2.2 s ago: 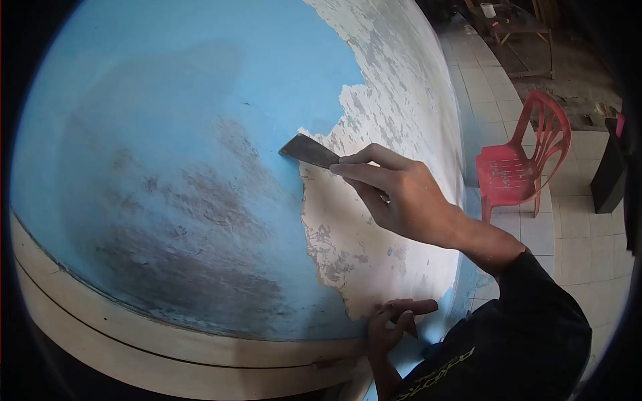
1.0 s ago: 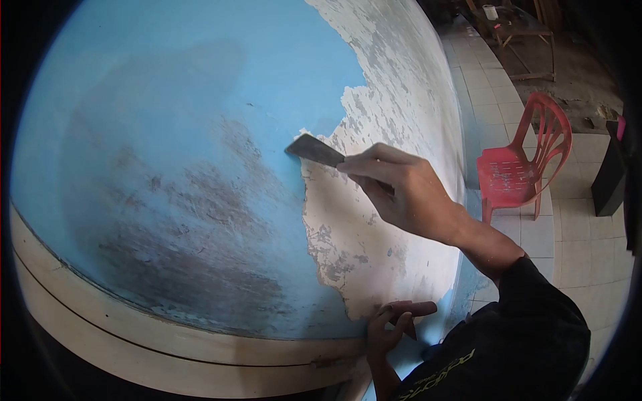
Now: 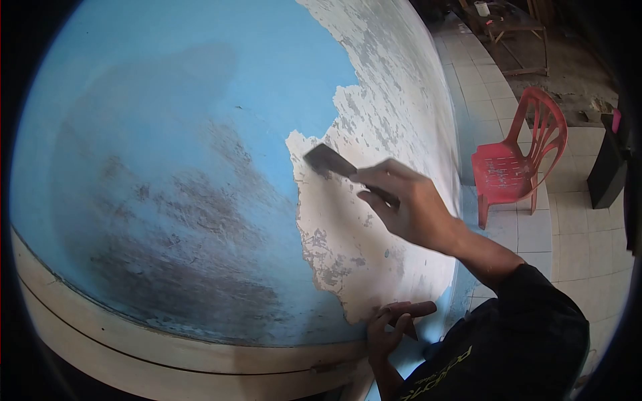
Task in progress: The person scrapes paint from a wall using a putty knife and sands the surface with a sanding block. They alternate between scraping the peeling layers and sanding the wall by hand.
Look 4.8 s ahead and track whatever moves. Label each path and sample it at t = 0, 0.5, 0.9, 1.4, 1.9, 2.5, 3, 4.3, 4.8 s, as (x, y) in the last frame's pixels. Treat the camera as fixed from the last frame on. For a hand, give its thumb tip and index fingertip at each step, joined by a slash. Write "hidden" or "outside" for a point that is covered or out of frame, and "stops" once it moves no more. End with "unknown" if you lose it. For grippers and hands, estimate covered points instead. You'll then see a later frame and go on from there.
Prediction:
metal putty knife: (350, 173) (347, 148) (359, 166) (350, 156) (348, 153) (352, 159) (354, 162) (471, 306) (502, 318)
folded brown sandpaper: (410, 314) (411, 312) (411, 313) (407, 314) (408, 315) (409, 313) (411, 313) (447, 319) (470, 321)
left hand: (406, 313)/(405, 303) (407, 312)/(407, 302) (409, 314)/(407, 306) (409, 313)/(405, 303) (410, 315)/(407, 306) (410, 313)/(408, 304) (411, 312)/(408, 304) (437, 310)/(439, 306) (470, 332)/(463, 327)
right hand: (368, 194)/(359, 182) (369, 170)/(355, 155) (378, 187)/(366, 174) (370, 175)/(357, 161) (366, 169)/(353, 154) (374, 178)/(358, 163) (375, 181)/(356, 165) (486, 310)/(474, 307) (512, 320)/(498, 315)

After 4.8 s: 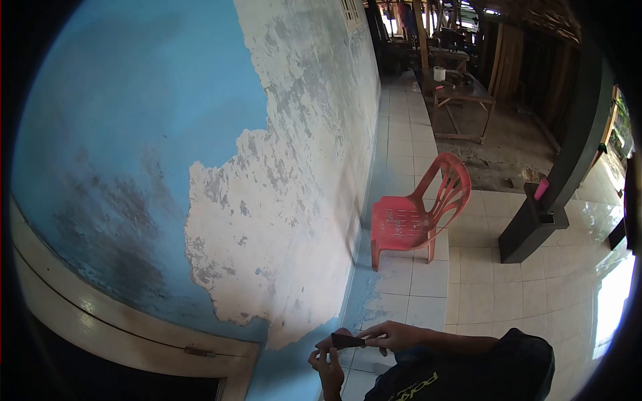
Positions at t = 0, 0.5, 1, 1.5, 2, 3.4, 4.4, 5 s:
metal putty knife: (359, 342) (394, 298) (404, 261) (380, 250) (365, 256) (336, 252) (339, 258) (348, 264)
folded brown sandpaper: (333, 342) (361, 304) (373, 270) (349, 260) (335, 264) (306, 265) (314, 272) (320, 278)
left hand: (333, 351)/(328, 346) (367, 310)/(363, 312) (375, 277)/(366, 277) (351, 267)/(344, 258) (333, 270)/(328, 262) (310, 271)/(305, 262) (308, 273)/(301, 270) (319, 278)/(314, 273)
right hand: (368, 345)/(357, 339) (402, 296)/(390, 298) (412, 255)/(404, 261) (388, 245)/(383, 252) (368, 254)/(366, 257) (343, 249)/(341, 252) (353, 260)/(342, 258) (356, 267)/(345, 267)

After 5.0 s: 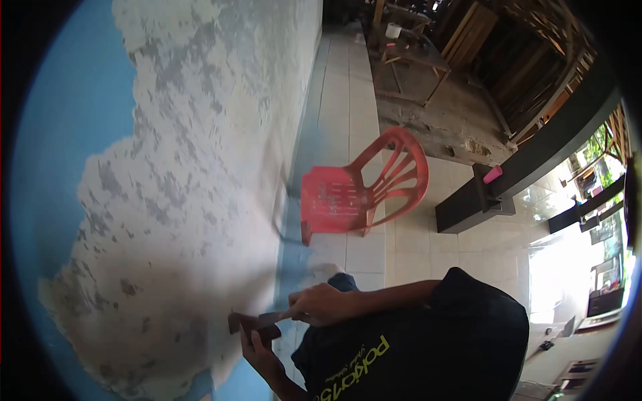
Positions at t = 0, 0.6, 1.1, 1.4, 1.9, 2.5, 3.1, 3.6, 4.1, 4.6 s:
metal putty knife: (285, 315) (287, 312) (286, 312) (288, 310) (252, 265) (123, 255) (126, 251) (119, 256) (110, 238) (116, 241)
folded brown sandpaper: (253, 327) (264, 325) (265, 327) (265, 327) (238, 349) (198, 392) (196, 387) stops
left hand: (252, 331)/(244, 319) (258, 329)/(250, 317) (259, 331)/(237, 319) (258, 331)/(235, 320) (227, 356)/(217, 343) (181, 398)/(183, 392) (175, 397)/(175, 389) stops
right hand: (296, 319)/(281, 318) (303, 317)/(288, 316) (302, 316)/(286, 316) (301, 316)/(285, 313) (269, 275)/(257, 262) (146, 266)/(126, 259) (150, 265)/(129, 259) (145, 269)/(125, 263) (136, 252)/(113, 246) (143, 257)/(118, 249)

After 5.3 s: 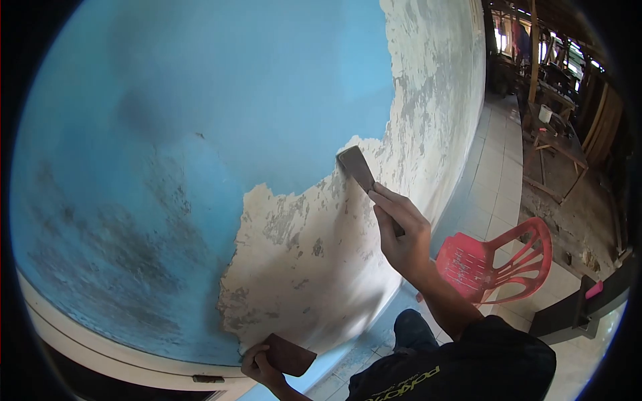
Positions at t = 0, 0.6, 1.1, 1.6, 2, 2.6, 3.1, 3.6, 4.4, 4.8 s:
metal putty knife: (369, 188) (374, 186) (377, 179) (388, 161) (390, 173) (398, 186) (399, 183) (404, 185) (413, 184) (406, 180)
right hand: (380, 202)/(374, 186) (383, 203)/(379, 184) (385, 201)/(381, 183) (394, 184)/(392, 166) (398, 194)/(394, 178) (408, 214)/(402, 187) (415, 193)/(404, 183) (407, 205)/(413, 185) (418, 204)/(420, 184) (410, 199)/(411, 180)

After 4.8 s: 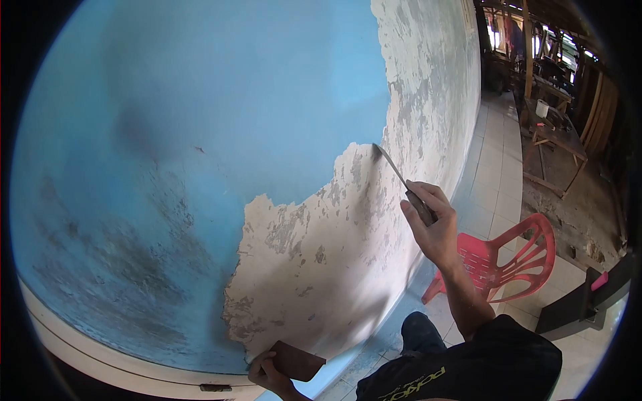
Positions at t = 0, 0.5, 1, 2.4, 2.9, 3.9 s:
right hand: (410, 203)/(410, 184) (403, 205)/(402, 184) (397, 198)/(398, 178) (397, 207)/(395, 191) (398, 206)/(397, 192) (401, 200)/(400, 186)

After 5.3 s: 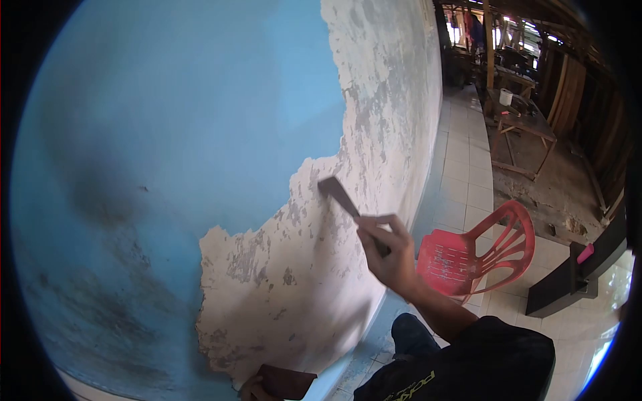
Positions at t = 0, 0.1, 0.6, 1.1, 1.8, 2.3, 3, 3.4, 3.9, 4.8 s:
metal putty knife: (355, 214) (356, 196) (354, 205) (354, 197) (356, 201) (358, 193) (359, 199) (360, 190) (361, 193) (357, 195)
right hand: (362, 226)/(357, 213) (362, 218)/(359, 204) (361, 217)/(358, 204) (362, 215)/(358, 203) (365, 215)/(360, 203) (364, 207)/(361, 196) (367, 209)/(364, 199) (367, 206)/(363, 195) stops

